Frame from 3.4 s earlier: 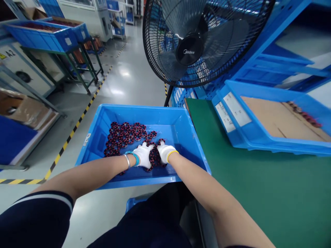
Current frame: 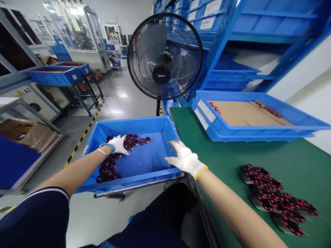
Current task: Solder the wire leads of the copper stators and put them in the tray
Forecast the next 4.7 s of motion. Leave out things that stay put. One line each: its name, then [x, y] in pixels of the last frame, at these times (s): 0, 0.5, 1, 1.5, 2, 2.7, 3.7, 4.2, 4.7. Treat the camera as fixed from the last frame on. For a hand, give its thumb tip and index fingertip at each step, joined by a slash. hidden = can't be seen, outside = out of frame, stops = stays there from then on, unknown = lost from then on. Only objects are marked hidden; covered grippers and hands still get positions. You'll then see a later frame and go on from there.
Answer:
bunch of black and red stators: [131, 142] [130, 140] [130, 140] [135, 143] [137, 144] [139, 145] [141, 145] [140, 146] [149, 137]
left hand: [129, 154]/[126, 135] [128, 153]/[122, 134] [129, 152]/[127, 133] [133, 153]/[133, 137] [137, 155]/[134, 138] [140, 156]/[137, 136] [143, 155]/[137, 141] [142, 155]/[140, 141] [149, 147]/[148, 132]
right hand: [165, 158]/[167, 142] [138, 152]/[141, 134] [134, 153]/[132, 136] [137, 155]/[136, 141] [140, 157]/[139, 142] [143, 157]/[140, 142] [146, 156]/[143, 142] [145, 156]/[143, 143] [151, 150]/[153, 134]

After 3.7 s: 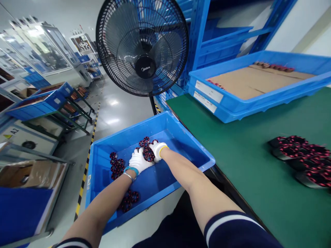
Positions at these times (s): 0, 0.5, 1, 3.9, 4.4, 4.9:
bunch of black and red stators: [148, 152] [149, 154] [156, 143] hidden hidden hidden
bunch of black and red stators: hidden hidden hidden [124, 170] [124, 170] [121, 164]
left hand: [155, 162]/[143, 148] [154, 162]/[146, 148] [158, 154]/[152, 137] [224, 160]/[207, 136] [129, 146]/[120, 146] [134, 163]/[125, 151]
right hand: [158, 163]/[149, 147] [158, 163]/[151, 148] [162, 157]/[158, 137] unknown

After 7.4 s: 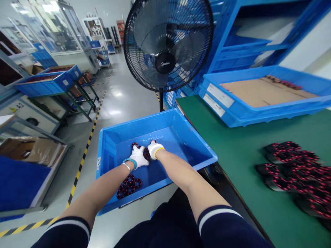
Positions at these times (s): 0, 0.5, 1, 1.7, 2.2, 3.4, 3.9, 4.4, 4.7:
bunch of black and red stators: [146, 153] [181, 146] outside outside outside hidden hidden hidden hidden
bunch of black and red stators: [129, 186] [129, 186] [129, 186] [129, 186] [129, 186] [129, 186] [136, 178] [142, 174] [148, 165]
left hand: [148, 163]/[146, 150] [176, 152]/[174, 140] outside outside outside [137, 176]/[132, 154] [124, 187]/[137, 161] [132, 188]/[140, 159] [143, 172]/[148, 153]
right hand: [151, 158]/[149, 148] [185, 142]/[183, 140] outside outside outside unknown

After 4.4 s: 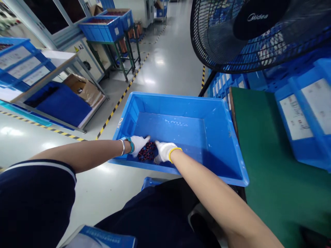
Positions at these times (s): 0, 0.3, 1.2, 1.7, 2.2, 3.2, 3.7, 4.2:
bunch of black and red stators: [147, 152] [156, 146] [155, 146] [158, 147] [159, 148] [162, 143] [166, 142] [169, 149]
left hand: [134, 156]/[151, 136] [149, 149]/[162, 134] [161, 136]/[162, 130] [152, 157]/[160, 138] [155, 158]/[161, 140] [157, 157]/[165, 138] [166, 152]/[167, 139] [166, 151]/[168, 141]
right hand: [156, 162]/[155, 144] [163, 156]/[164, 138] [164, 152]/[165, 142] [163, 155]/[165, 143] [161, 161]/[164, 144] [161, 153]/[165, 139] [165, 152]/[169, 137] [171, 153]/[173, 139]

